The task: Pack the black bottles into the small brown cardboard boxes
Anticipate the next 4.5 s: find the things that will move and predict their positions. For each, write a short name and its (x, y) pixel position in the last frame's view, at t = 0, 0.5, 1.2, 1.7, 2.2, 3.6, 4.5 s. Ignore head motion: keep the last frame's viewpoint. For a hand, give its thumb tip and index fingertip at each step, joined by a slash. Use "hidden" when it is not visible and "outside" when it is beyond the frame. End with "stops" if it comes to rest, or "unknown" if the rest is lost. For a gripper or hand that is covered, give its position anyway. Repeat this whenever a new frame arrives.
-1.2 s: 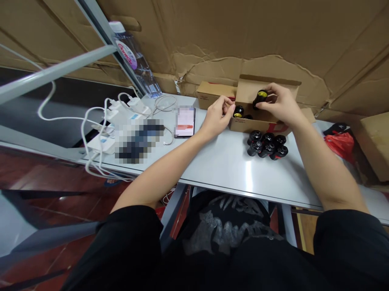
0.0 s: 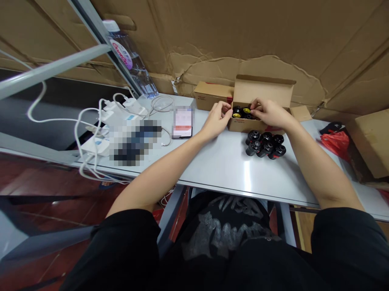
black bottle with red label: (253, 148) (253, 148) (237, 151) (260, 108) (265, 101) (268, 106) (263, 109)
right hand: (248, 114)/(251, 111) (255, 132)/(256, 125) (240, 153)/(233, 154) (253, 120)/(253, 107) (259, 115)/(260, 96) (261, 115)/(259, 104) (257, 116)/(256, 107)

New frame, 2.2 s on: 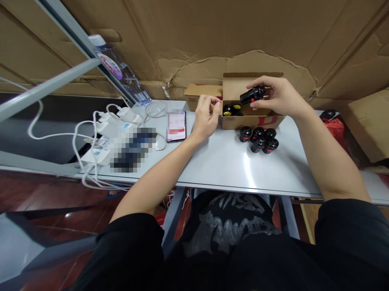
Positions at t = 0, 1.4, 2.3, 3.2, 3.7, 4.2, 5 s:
black bottle with red label: (252, 95) (257, 100) (254, 104) (248, 106) (247, 110) stops
black bottle with yellow base: (245, 133) (245, 133) (245, 133) (245, 133) (244, 135) (239, 131) (229, 123)
left hand: (219, 104)/(219, 104) (220, 105)/(219, 107) (222, 106)/(220, 108) (225, 111)/(224, 106) stops
right hand: (248, 111)/(247, 91) (252, 110)/(249, 99) (249, 112)/(247, 103) (251, 112)/(246, 101) (248, 137)/(241, 134) unknown

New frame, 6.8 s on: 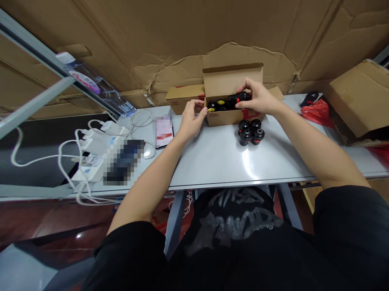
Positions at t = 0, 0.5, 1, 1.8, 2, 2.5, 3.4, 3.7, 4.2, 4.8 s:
black bottle with yellow base: (240, 98) (240, 98) (237, 92) (234, 89) (227, 98) hidden hidden hidden (233, 108) (233, 108)
black bottle with red label: (244, 126) (244, 126) (244, 126) (244, 126) (244, 126) (244, 126) (238, 100) (244, 91) (250, 89) (245, 91)
left hand: (208, 107)/(203, 105) (205, 107)/(201, 104) (229, 88)/(225, 83) (234, 88)/(230, 85) (234, 99)/(231, 92) (231, 109)/(235, 110) (239, 95)/(234, 98) (238, 100)/(237, 92) (204, 103)/(198, 106) (205, 105)/(200, 112)
right hand: (233, 110)/(240, 93) (232, 106)/(238, 94) (229, 102)/(239, 86) (227, 100)/(231, 88) (231, 92)/(235, 87) (237, 114)/(243, 111) (237, 103)/(238, 96) (237, 97)/(244, 88) (236, 97)/(246, 83) (241, 99)/(241, 89)

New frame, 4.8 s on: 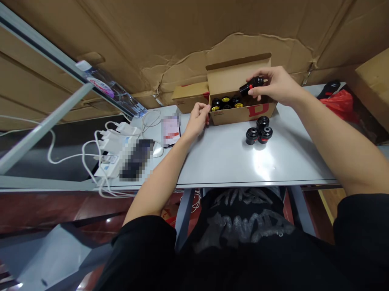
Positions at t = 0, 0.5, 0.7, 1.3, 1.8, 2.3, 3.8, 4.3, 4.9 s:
left hand: (211, 103)/(205, 110) (212, 100)/(206, 109) (212, 100)/(206, 109) (212, 100)/(208, 109) (212, 101)/(208, 108) (214, 101)/(210, 106) (148, 172)/(137, 164) (140, 168)/(131, 162) (211, 102)/(216, 104)
right hand: (248, 94)/(247, 83) (243, 98)/(249, 83) (243, 101)/(248, 85) (250, 90)/(249, 83) (250, 94)/(249, 81) (253, 91)/(250, 81) unknown

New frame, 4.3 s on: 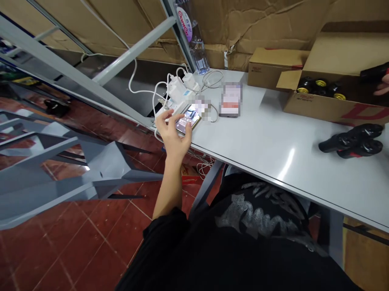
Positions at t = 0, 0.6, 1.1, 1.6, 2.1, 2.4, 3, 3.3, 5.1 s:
black bottle with red label: hidden outside outside (386, 75) (378, 75) (378, 76) (379, 74) (382, 72) (383, 75)
left hand: (192, 125)/(186, 117) (297, 82)/(296, 88) (287, 93)/(281, 88) (219, 120)/(215, 122) (216, 120)/(214, 121) (218, 120)/(215, 121) (215, 124)/(216, 124) (217, 124)/(218, 124) (225, 126)/(227, 127)

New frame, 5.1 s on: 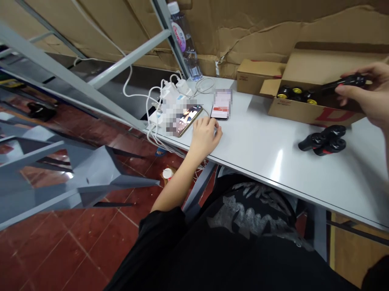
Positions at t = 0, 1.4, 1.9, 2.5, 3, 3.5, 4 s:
black bottle with red label: (343, 84) (321, 95) (319, 96) (316, 107) (316, 107) hidden hidden
black bottle with red label: (311, 142) (311, 142) (311, 142) (311, 142) (310, 143) (310, 113) (305, 107)
left hand: (216, 128)/(217, 129) (266, 103)/(270, 95) (266, 105)/(270, 96) (267, 106)/(270, 97) (267, 102)/(270, 95) (279, 104)/(277, 101) (286, 115)/(285, 110)
right hand: (327, 91)/(336, 75) (307, 102)/(316, 90) (319, 103)/(316, 92) (320, 106)/(308, 107) (309, 148)/(304, 142) (297, 120)/(292, 115) (292, 113)/(289, 104)

